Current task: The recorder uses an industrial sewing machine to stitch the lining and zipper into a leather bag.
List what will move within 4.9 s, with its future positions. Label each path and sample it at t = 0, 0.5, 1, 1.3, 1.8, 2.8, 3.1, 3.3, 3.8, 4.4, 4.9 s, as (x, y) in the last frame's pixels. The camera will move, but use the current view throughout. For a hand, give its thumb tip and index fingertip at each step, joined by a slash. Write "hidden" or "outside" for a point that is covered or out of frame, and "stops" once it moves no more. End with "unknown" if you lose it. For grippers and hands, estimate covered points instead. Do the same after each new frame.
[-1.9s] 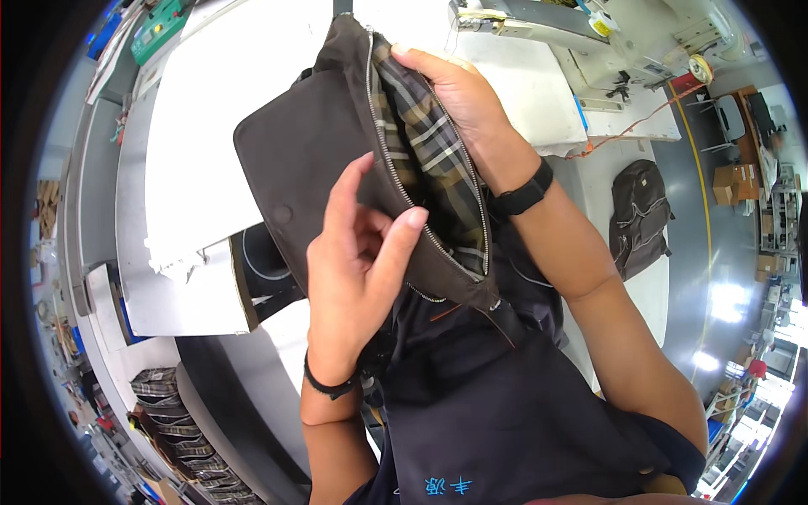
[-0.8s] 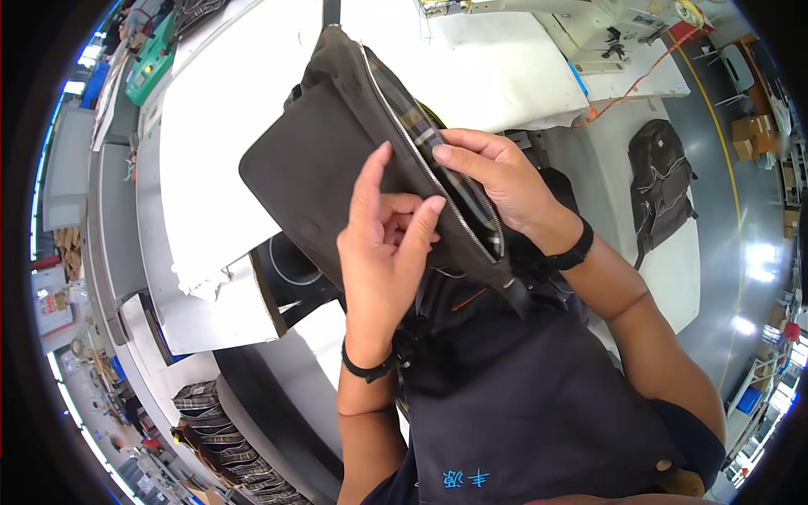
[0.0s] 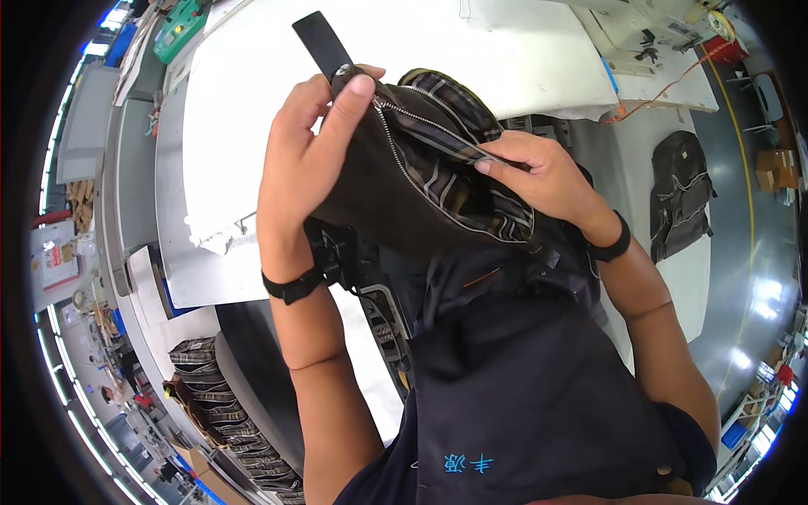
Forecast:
dark brown zippered waist bag with plaid lining: (419, 170) (456, 182) (449, 233) (445, 182) (346, 190) (355, 86) (362, 79) (358, 78) (360, 81) (363, 79) (395, 85)
left hand: (361, 78)/(354, 102) (407, 94)/(383, 139) (428, 113)/(408, 123) (331, 101)/(332, 115) (233, 112)/(257, 129) (209, 66)/(225, 88) (215, 66)/(230, 85) (224, 61)/(234, 83) (221, 52)/(228, 62) (244, 52)/(148, 59) (384, 47)/(407, 17)
right hand: (483, 169)/(473, 152) (503, 135)/(487, 109) (451, 158)/(469, 146) (496, 166)/(504, 154) (508, 223)/(501, 186) (486, 36)/(500, 37) (483, 30)/(493, 32) (483, 33)/(491, 36) (488, 36)/(500, 43) (481, 46)/(512, 57) (491, 52)/(515, 56)

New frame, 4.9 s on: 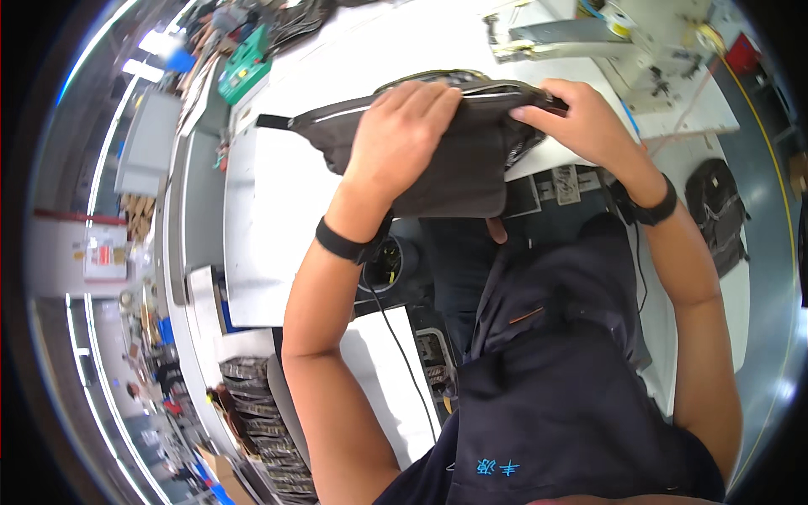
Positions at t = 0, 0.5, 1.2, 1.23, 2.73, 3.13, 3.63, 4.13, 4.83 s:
dark brown zippered waist bag with plaid lining: (448, 145) (427, 160) (422, 146) (422, 146) (306, 202) (311, 203) (379, 185) (371, 110) hidden
left hand: (438, 115)/(453, 89) (438, 112)/(445, 98) (275, 153)/(274, 149) (282, 160)/(284, 158) (242, 173)/(262, 180) (286, 195)/(289, 178) (335, 207)/(353, 199) (341, 118)/(338, 96) (436, 108)/(453, 81)
right hand: (522, 114)/(543, 114) (530, 113)/(544, 114) (535, 135)/(552, 134) (534, 140)/(551, 138) (511, 293)/(505, 268) (534, 279)/(530, 257) (425, 143)/(428, 121) (508, 132)/(499, 129) (514, 138)/(511, 142)

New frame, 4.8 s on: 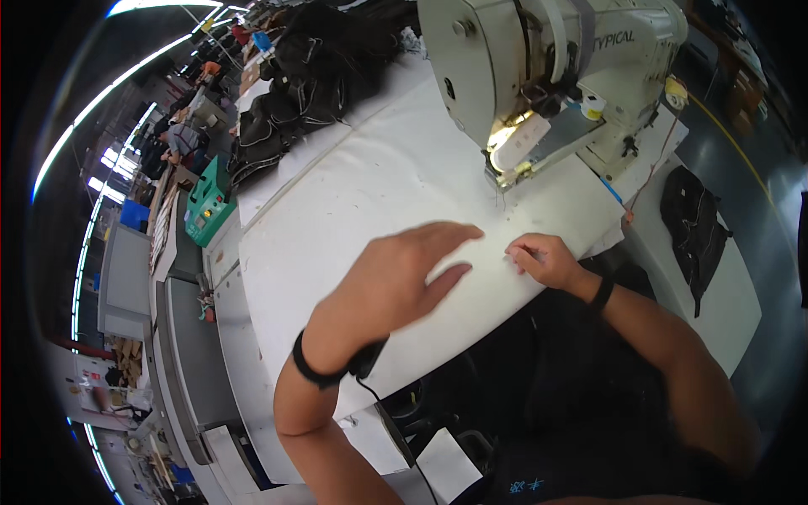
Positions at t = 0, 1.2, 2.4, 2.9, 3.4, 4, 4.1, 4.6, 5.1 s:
dark brown zippered waist bag with plaid lining: (692, 212) (687, 202) (682, 312) (551, 382) (509, 400) (551, 402) (556, 398) (589, 388) (567, 375)
left hand: (460, 268)/(470, 236) (392, 326)/(383, 325) (640, 329)/(662, 265) (485, 420)/(472, 410) (490, 441)/(471, 434) (525, 446)/(506, 436) (532, 447)/(519, 437) (528, 439)/(513, 435) (442, 404)/(431, 400)
right hand: (515, 252)/(511, 254) (664, 228)/(673, 215) (692, 314)/(691, 320) (631, 393)/(598, 355) (538, 357)/(517, 335) (589, 389)/(568, 369) (586, 382)/(559, 358) (609, 365)/(604, 354) (609, 350)/(608, 338)

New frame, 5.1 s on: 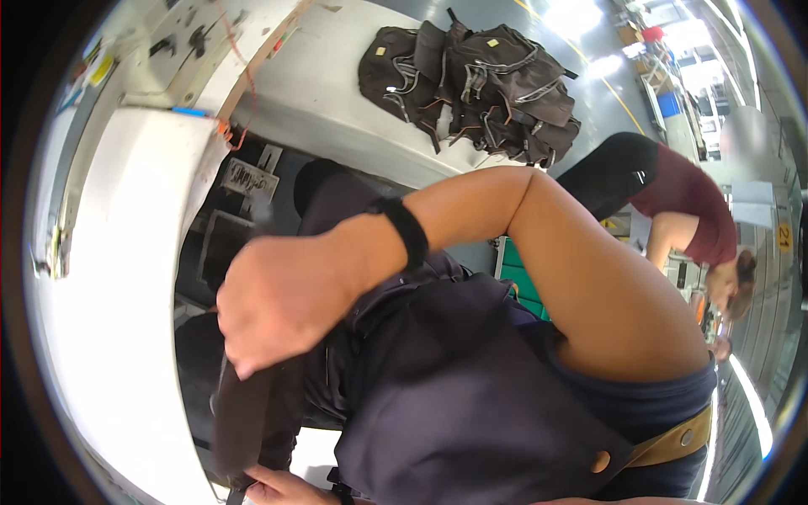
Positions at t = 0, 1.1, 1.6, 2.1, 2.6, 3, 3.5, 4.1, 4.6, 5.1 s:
dark brown zippered waist bag with plaid lining: (263, 398) (303, 398) (266, 413) (276, 411) (290, 413) (290, 411) (294, 409) (290, 408) (283, 373) (280, 366)
left hand: (236, 462)/(233, 458) (225, 469)/(206, 459) (227, 476)/(223, 463) (242, 481)/(238, 467) (254, 485)/(244, 466) (244, 478)/(240, 457) (244, 485)/(243, 451) (256, 482)/(241, 455) (267, 480)/(250, 460) (263, 478)/(241, 455)
right hand: (252, 375)/(250, 350) (265, 382)/(251, 362) (284, 385)/(275, 380) (307, 405)/(281, 396) (260, 458)/(266, 461) (251, 453)/(255, 458) (249, 449)/(257, 457) (252, 449)/(265, 458) (274, 472)/(280, 466) (269, 462)/(284, 460)

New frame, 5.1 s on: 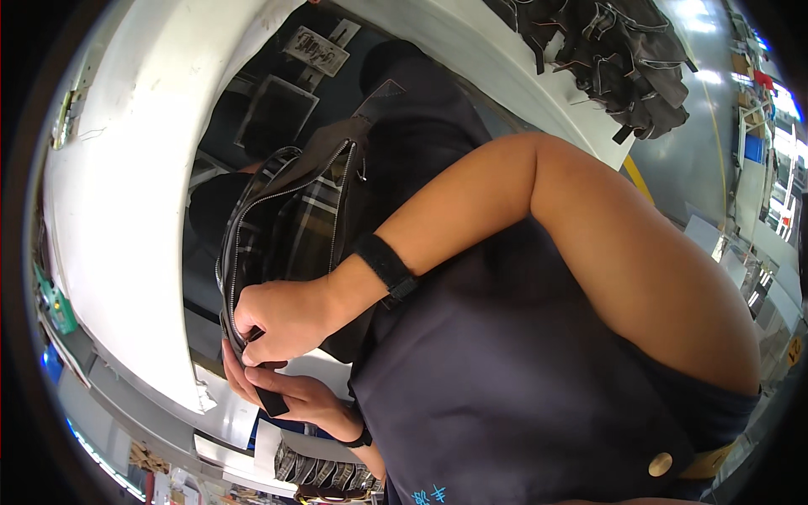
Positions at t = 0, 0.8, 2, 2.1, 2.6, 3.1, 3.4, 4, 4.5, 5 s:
dark brown zippered waist bag with plaid lining: (297, 246) (281, 268) (73, 269) (78, 266) (102, 298) (94, 268) (102, 268) (99, 188) (111, 146) (125, 102)
left hand: (242, 376)/(225, 342) (250, 388)/(215, 352) (73, 365)/(64, 346) (77, 366)/(68, 341) (91, 377)/(88, 352) (75, 356)/(81, 329) (88, 375)/(103, 364) unknown
right hand: (254, 357)/(271, 356) (256, 374)/(275, 354) (72, 343)/(75, 344) (76, 347)/(79, 345) (94, 365)/(99, 354) (88, 308)/(78, 303) (91, 332)/(91, 326) (65, 215)/(66, 209) (80, 159)/(90, 146) (80, 94)/(91, 85)

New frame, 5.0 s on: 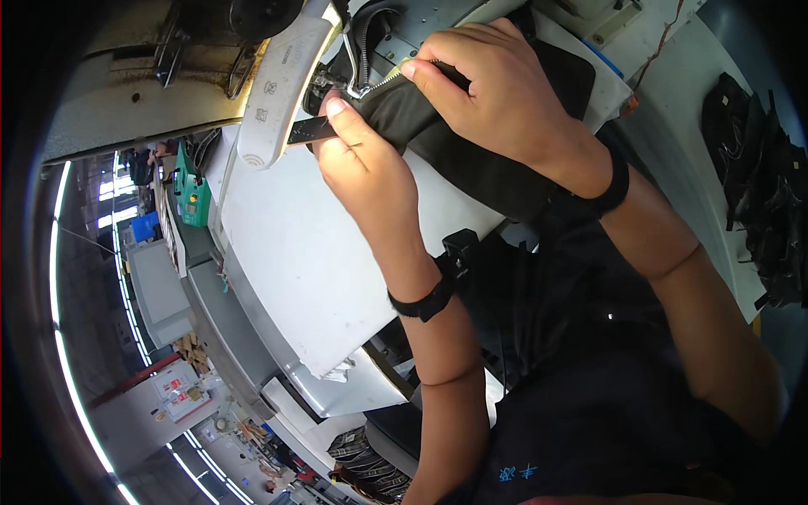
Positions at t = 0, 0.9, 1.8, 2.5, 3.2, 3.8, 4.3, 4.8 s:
dark brown zippered waist bag with plaid lining: (467, 120) (470, 112) (463, 109) (456, 98) (469, 103) (468, 104) (467, 110) (459, 106)
left hand: (335, 104)/(351, 107) (350, 110)/(337, 108) (363, 109)/(351, 101) (356, 115)/(343, 105) (360, 109)/(351, 102) stops
right hand: (416, 70)/(427, 69) (379, 71)/(386, 60) (385, 73)/(382, 71) (383, 77)/(379, 80) (388, 75)/(387, 75) stops

